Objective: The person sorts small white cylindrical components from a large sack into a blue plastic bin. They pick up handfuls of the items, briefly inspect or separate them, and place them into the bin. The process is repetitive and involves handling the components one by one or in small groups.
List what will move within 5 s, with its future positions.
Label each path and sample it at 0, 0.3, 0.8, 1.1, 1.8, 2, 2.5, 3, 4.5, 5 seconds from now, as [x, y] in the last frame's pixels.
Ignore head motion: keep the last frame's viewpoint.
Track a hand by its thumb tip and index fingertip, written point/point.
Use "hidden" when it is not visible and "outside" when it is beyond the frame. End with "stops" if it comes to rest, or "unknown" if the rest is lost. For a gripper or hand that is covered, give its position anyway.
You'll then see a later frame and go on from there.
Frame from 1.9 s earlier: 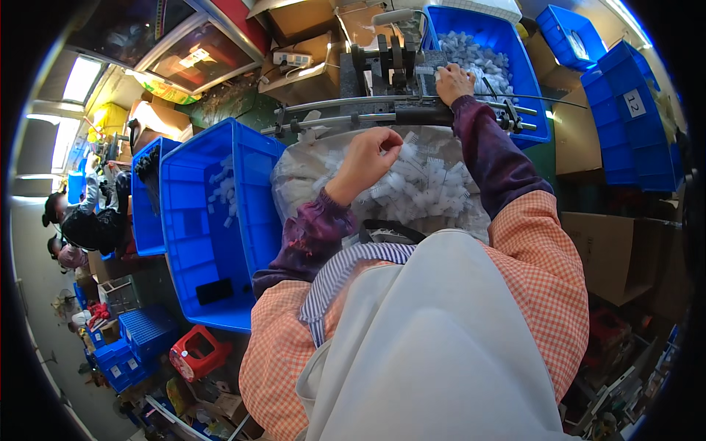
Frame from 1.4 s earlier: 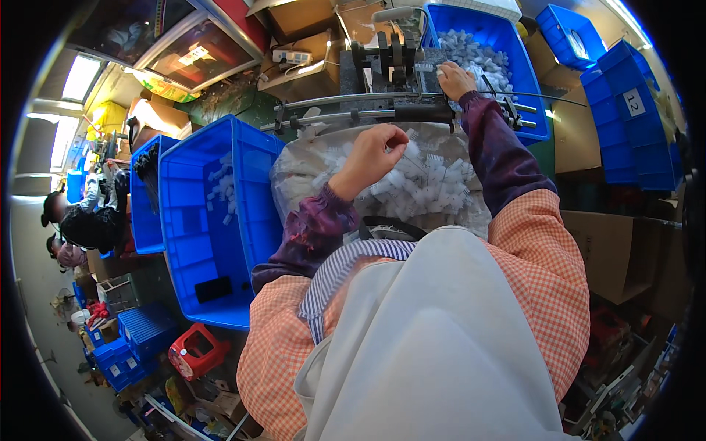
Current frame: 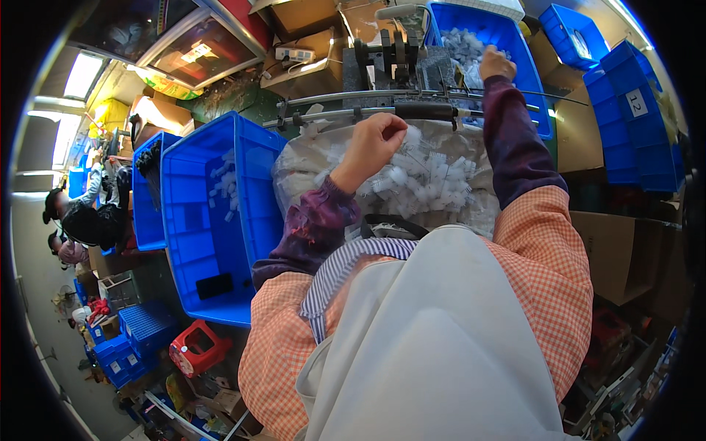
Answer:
sliding metal carriage with black grip: [425, 111] [425, 111] [425, 111] [425, 111] [393, 109] [390, 111] [425, 111] [425, 111] [397, 111] [425, 111]
small white wire-stemmed brush: [414, 133] [421, 114] [420, 66] [418, 66] [404, 72] [400, 72] [460, 56] hidden hidden hidden
small white wire-stemmed brush: hidden hidden hidden hidden hidden [419, 135] [413, 140] [426, 88] [407, 68] [477, 52]
small white wire-stemmed brush: hidden hidden hidden hidden hidden hidden hidden hidden [397, 152] [419, 145]
left hand: [405, 133]/[405, 127] [413, 118]/[409, 107] [408, 173]/[409, 168] [408, 171]/[407, 169] [410, 148]/[417, 142] [409, 146]/[415, 141] [408, 134]/[411, 127] [417, 133]/[413, 117] [381, 160]/[382, 158] [411, 143]/[413, 137]
right hand: [486, 61]/[488, 57] [429, 106]/[419, 97] [425, 68]/[423, 66] [423, 67]/[419, 64] [410, 73]/[415, 69] [409, 71]/[413, 68] [462, 63]/[462, 61] [428, 93]/[422, 86] [414, 72]/[417, 69] [474, 63]/[476, 60]

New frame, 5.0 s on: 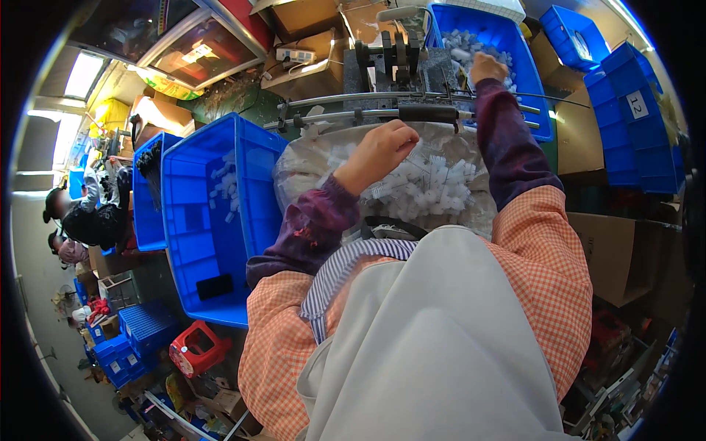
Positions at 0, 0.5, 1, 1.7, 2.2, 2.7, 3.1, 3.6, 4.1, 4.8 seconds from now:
sliding metal carriage with black grip: [428, 114] [428, 114] [428, 114] [392, 113] [426, 112] [426, 112] [426, 112] [426, 112] [426, 112] [410, 113]
small white wire-stemmed brush: [420, 148] [435, 77] [421, 68] [405, 71] [438, 67] hidden hidden hidden hidden hidden
small white wire-stemmed brush: hidden hidden hidden [385, 160] [385, 165] [441, 114] [432, 69] [423, 70] [426, 68] [415, 68]
small white wire-stemmed brush: hidden hidden hidden hidden hidden hidden hidden hidden [370, 173] [382, 161]
left hand: [412, 146]/[414, 140] [405, 158]/[404, 138] [379, 183]/[383, 172] [378, 168]/[377, 165] [393, 163]/[394, 158] [430, 139]/[438, 136] [398, 181]/[395, 160] [370, 183]/[361, 163] [360, 181]/[359, 174] [375, 159]/[382, 154]
right hand: [475, 65]/[478, 62] [434, 82]/[431, 80] [425, 68]/[423, 64] [411, 74]/[416, 70] [444, 71]/[443, 69] [464, 101]/[454, 94] [436, 71]/[433, 66] [430, 71]/[427, 66] [436, 72]/[439, 68] [425, 74]/[428, 70]

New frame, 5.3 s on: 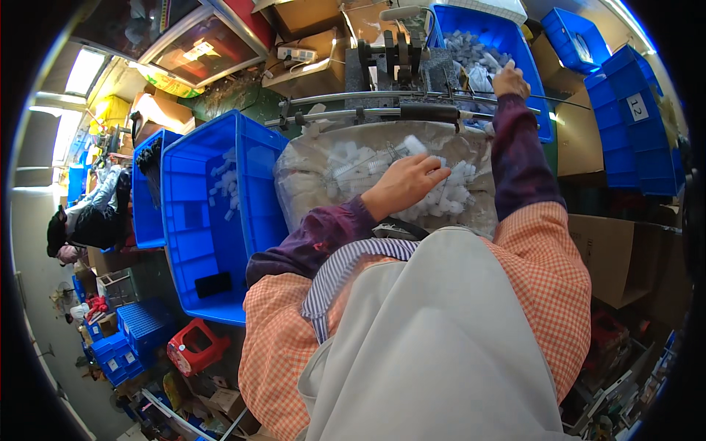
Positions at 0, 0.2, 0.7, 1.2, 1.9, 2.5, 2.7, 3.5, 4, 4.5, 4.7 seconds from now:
sliding metal carriage with black grip: [429, 112] [429, 112] [429, 112] [429, 112] [393, 111] [428, 112] [428, 112] [428, 112] [428, 112] [400, 112] [427, 112]
small white wire-stemmed brush: [415, 146] [434, 129] [429, 69] [425, 68] [404, 70] [482, 54] hidden hidden hidden hidden hidden
small white wire-stemmed brush: hidden hidden hidden hidden [391, 154] [412, 145] [426, 136] [426, 69] [430, 68] [408, 68] [426, 68]
left hand: [432, 181]/[447, 171] [444, 170]/[459, 159] [378, 168]/[380, 153] [375, 163]/[378, 152] [384, 160]/[389, 151] [404, 152]/[413, 135] [415, 145]/[424, 126] [374, 163]/[372, 150] [374, 155]/[376, 145] [367, 151]/[372, 144] [363, 153]/[368, 145]
right hand: [495, 69]/[499, 69] [447, 115]/[446, 124] [435, 71]/[433, 67] [431, 68]/[429, 64] [413, 73]/[417, 70] [482, 65]/[482, 64] [474, 95]/[470, 82] [432, 71]/[429, 66] [437, 74]/[444, 71] [418, 75]/[422, 69] [437, 75]/[439, 70]

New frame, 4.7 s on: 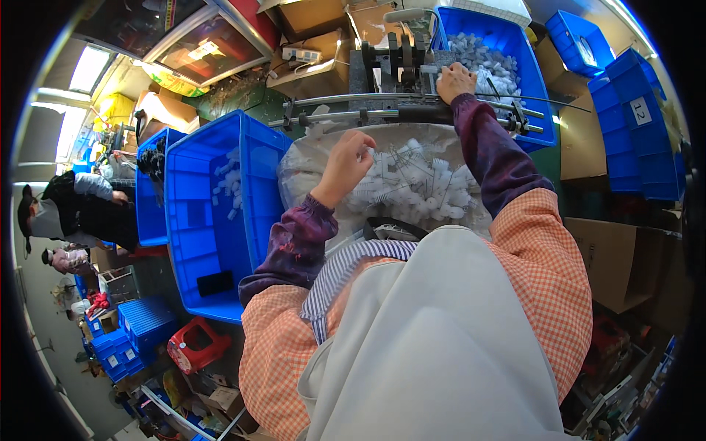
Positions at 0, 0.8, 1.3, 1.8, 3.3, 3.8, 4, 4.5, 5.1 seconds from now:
small white wire-stemmed brush: [371, 153] [420, 129] [433, 70] [431, 70] hidden hidden hidden hidden hidden
small white wire-stemmed brush: hidden hidden hidden [392, 155] [425, 118] [432, 69] stops
small white wire-stemmed brush: hidden hidden hidden hidden hidden hidden [386, 161] [376, 156] [376, 137]
left hand: [366, 153]/[372, 145] [402, 142]/[404, 131] [388, 168]/[390, 156] [387, 161]/[389, 149] [421, 125]/[414, 114] [386, 176]/[378, 161] [385, 171]/[380, 156] [381, 160]/[373, 146] [379, 142]/[371, 129]
right hand: [442, 77]/[444, 72] [425, 129]/[417, 125] [440, 72]/[439, 70] [438, 70]/[440, 65] [443, 112]/[434, 102] [436, 71]/[436, 67] [437, 70]/[438, 68] [437, 70]/[436, 67] [439, 77]/[445, 73]

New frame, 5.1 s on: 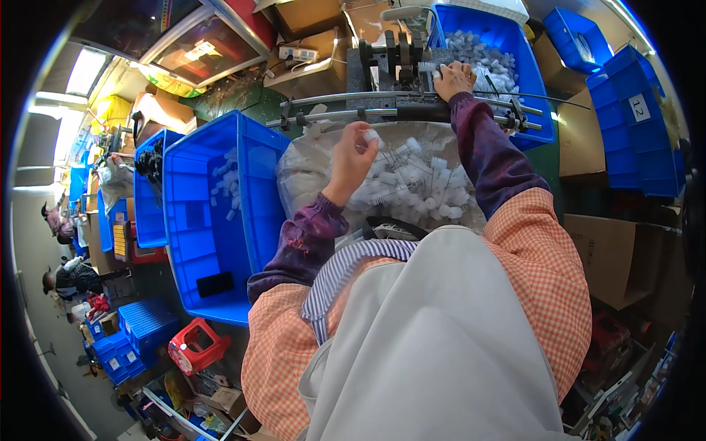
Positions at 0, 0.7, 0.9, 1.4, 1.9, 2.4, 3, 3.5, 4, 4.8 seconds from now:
sliding metal carriage with black grip: [426, 112] [429, 113] [429, 113] [429, 113] [429, 113] [429, 113] [398, 112] [429, 113] stops
small white wire-stemmed brush: [428, 67] [436, 68] [470, 58] hidden hidden hidden hidden hidden hidden hidden
small white wire-stemmed brush: [372, 137] [387, 135] [401, 134] [433, 79] [427, 68] [430, 68] [408, 72] [465, 56] hidden hidden
small white wire-stemmed brush: hidden hidden hidden hidden hidden hidden [370, 165] [382, 154] [418, 102] [427, 67]
left hand: [376, 142]/[367, 129] [386, 138]/[380, 129] [397, 136]/[390, 128] [394, 155]/[384, 138] [376, 181]/[377, 177] [373, 174]/[373, 166] [363, 175]/[367, 165] [375, 154]/[379, 144] [402, 147]/[397, 128] [383, 187]/[381, 173]
right hand: [434, 75]/[440, 71] [444, 72]/[445, 69] [470, 64]/[473, 64] [436, 85]/[432, 80] [434, 69]/[431, 65] [439, 71]/[443, 66] [416, 73]/[419, 68] [465, 66]/[466, 63] [424, 101]/[416, 97] [429, 68]/[429, 65]

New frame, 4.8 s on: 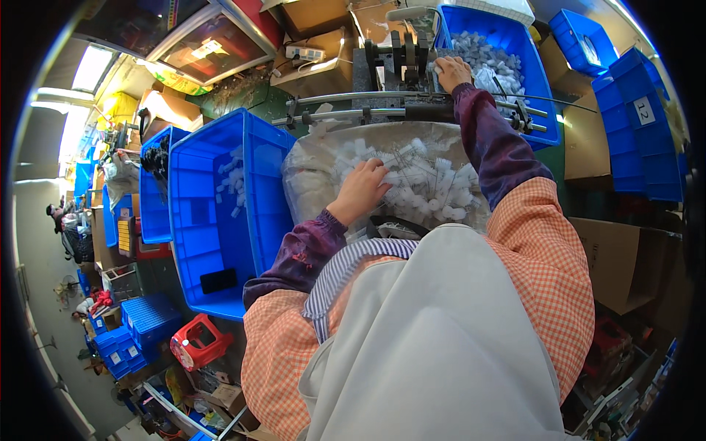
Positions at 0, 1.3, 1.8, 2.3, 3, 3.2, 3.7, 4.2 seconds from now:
sliding metal carriage with black grip: [434, 111] [399, 111] [431, 115] stops
small white wire-stemmed brush: [434, 67] [411, 70] [456, 68] [487, 56] hidden hidden hidden hidden
small white wire-stemmed brush: hidden [396, 164] [394, 162] [407, 153] [419, 150] [414, 166] [410, 177] [410, 179]
left hand: [388, 186]/[387, 172] [387, 175]/[393, 159] [389, 174]/[392, 162] [396, 171]/[397, 160] [414, 171]/[414, 160] [407, 174]/[407, 160] [417, 186]/[401, 176] [417, 187]/[404, 174]
right hand: [436, 68]/[436, 65] [419, 73]/[424, 70] [451, 77]/[451, 67] [486, 66]/[484, 62] [442, 149]/[434, 125] [419, 181]/[411, 156] [409, 201]/[393, 187] [408, 202]/[394, 189]

